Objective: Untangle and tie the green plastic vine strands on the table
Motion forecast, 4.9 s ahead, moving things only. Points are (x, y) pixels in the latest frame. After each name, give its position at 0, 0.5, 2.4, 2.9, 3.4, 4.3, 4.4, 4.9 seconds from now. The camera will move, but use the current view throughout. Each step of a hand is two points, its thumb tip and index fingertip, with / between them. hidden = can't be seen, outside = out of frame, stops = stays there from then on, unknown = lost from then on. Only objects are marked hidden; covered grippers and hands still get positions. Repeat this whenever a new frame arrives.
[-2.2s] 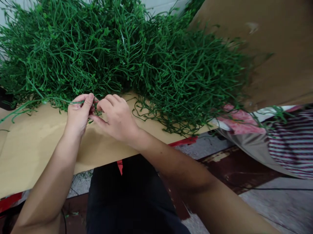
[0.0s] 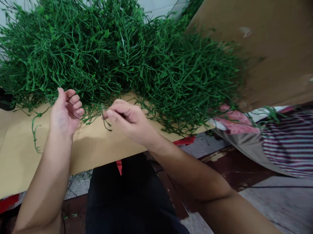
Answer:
thin green plastic vine stem: (35, 129) (35, 129) (45, 156) hidden hidden hidden hidden hidden
branched green plastic vine strand: hidden hidden hidden hidden hidden (86, 46) (98, 38) (84, 91)
small green plastic sprig: (106, 120) (113, 113) (95, 117) hidden hidden hidden hidden hidden
left hand: (65, 82)/(78, 97) (116, 109)/(109, 106) (10, 186)/(13, 181) unknown
right hand: (105, 114)/(103, 122) (112, 109)/(112, 115) (99, 118)/(98, 115) (111, 109)/(109, 107) (85, 70)/(89, 74) (74, 33)/(87, 37) (83, 6)/(99, 23) (81, 156)/(91, 150)

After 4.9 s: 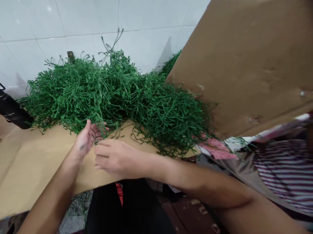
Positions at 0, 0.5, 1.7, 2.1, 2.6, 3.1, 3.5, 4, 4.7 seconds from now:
branched green plastic vine strand: (99, 118) (104, 127) (113, 126) (112, 130) (117, 131) (116, 129) (115, 126) (114, 126) (112, 126)
left hand: (93, 119)/(105, 124) (104, 129)/(102, 128) (117, 134)/(113, 134) (99, 124)/(103, 131) (109, 133)/(109, 125) (122, 144)/(121, 131) (124, 144)/(121, 129) (120, 138)/(122, 136) (116, 138)/(118, 135)
right hand: (94, 167)/(100, 164) (114, 153)/(114, 143) (119, 140)/(118, 133) (127, 138)/(127, 138) (131, 139)/(129, 141) (124, 141)/(122, 143) (125, 142)/(122, 142) (123, 135)/(115, 131) (120, 135)/(123, 139)

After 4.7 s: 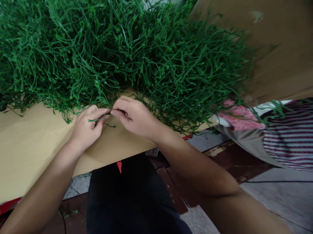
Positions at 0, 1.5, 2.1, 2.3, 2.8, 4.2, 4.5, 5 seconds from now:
branched green plastic vine strand: (100, 101) (97, 101) (97, 98) (95, 95) (96, 93) (92, 94) (91, 94) (90, 96)
small green plastic sprig: hidden hidden (119, 92) (185, 54) hidden hidden hidden hidden
left hand: (107, 116)/(111, 113) (109, 108)/(105, 120) (98, 105)/(98, 117) (100, 110)/(101, 108) (101, 115)/(111, 102) (109, 110)/(99, 111) (113, 113)/(103, 112) (98, 108)/(93, 122)
right hand: (112, 112)/(116, 117) (102, 104)/(109, 118) (124, 82)/(131, 103) (165, 60)/(170, 62) (98, 115)/(107, 120) (111, 109)/(113, 112) (105, 106)/(113, 117) (122, 103)/(123, 117)

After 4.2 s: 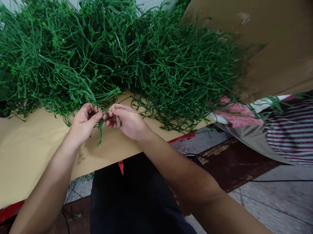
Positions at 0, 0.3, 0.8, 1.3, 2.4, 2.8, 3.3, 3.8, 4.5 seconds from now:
branched green plastic vine strand: (91, 98) (90, 98) (88, 101) (79, 98) (85, 98) (92, 97) (92, 98) (98, 96) (81, 97)
small green plastic sprig: hidden hidden (110, 101) (198, 37) hidden hidden hidden hidden hidden
left hand: (107, 112)/(98, 113) (111, 115)/(102, 114) (96, 111)/(93, 124) (61, 96)/(80, 110) (86, 103)/(91, 109) (97, 115)/(102, 103) (100, 115)/(102, 107) (106, 112)/(109, 110) (90, 104)/(94, 108)
right hand: (110, 112)/(111, 114) (104, 109)/(111, 119) (118, 105)/(121, 119) (174, 47)/(182, 33) (125, 127)/(123, 124) (121, 120)/(118, 119) (102, 117)/(104, 120) (109, 109)/(112, 111) (98, 121)/(99, 114)

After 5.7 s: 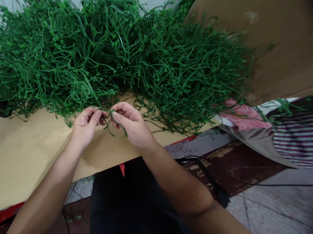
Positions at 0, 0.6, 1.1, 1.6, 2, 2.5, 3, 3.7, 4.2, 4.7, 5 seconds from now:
branched green plastic vine strand: (92, 96) (91, 98) (90, 100) (91, 98) (92, 97) (90, 100) (91, 101) (94, 100) (94, 99) (98, 99) (99, 101)
left hand: (107, 110)/(103, 114) (107, 112)/(105, 117) (107, 110)/(102, 114) (107, 111)/(101, 114) (110, 114)/(107, 113) (111, 116)/(110, 116) (116, 120)/(111, 123) (111, 113)/(108, 122) (115, 122)/(109, 121) (115, 123)/(106, 128) (115, 124)/(108, 133)
right hand: (110, 112)/(113, 112) (100, 123)/(108, 120) (113, 116)/(116, 119) (101, 122)/(108, 124) (108, 116)/(114, 120) (110, 110)/(114, 118) (109, 112)/(114, 124) (111, 109)/(116, 120) (110, 113)/(116, 120) (104, 119)/(117, 126) (112, 112)/(121, 121)

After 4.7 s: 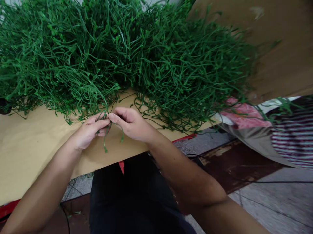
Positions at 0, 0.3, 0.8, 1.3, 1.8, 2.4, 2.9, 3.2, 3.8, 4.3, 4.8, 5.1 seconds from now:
branched green plastic vine strand: (98, 96) (99, 98) (101, 101) (97, 103) (93, 102) (94, 101) (97, 101) (96, 97) (100, 98) (98, 97) (93, 99) (94, 98)
small green plastic sprig: hidden hidden (123, 118) (120, 115) (114, 124) (114, 123) (136, 121) hidden hidden hidden hidden hidden
left hand: (115, 120)/(106, 125) (115, 121)/(107, 130) (118, 120)/(110, 130) (113, 124)/(106, 134) (113, 117)/(109, 126) (111, 114)/(110, 127) (118, 120)/(117, 122) (110, 115)/(109, 126) (110, 113)/(110, 124) (108, 113)/(110, 114) (104, 109)/(104, 112) (108, 111)/(106, 114)
right hand: (104, 116)/(117, 124) (112, 109)/(121, 118) (130, 100)/(143, 111) (122, 103)/(138, 107) (112, 105)/(125, 105) (111, 118)/(116, 119) (156, 68)/(159, 66) (104, 118)/(114, 119) (118, 118)/(120, 116) (116, 124)/(117, 119) (107, 135)/(113, 129) (99, 136)/(110, 128)

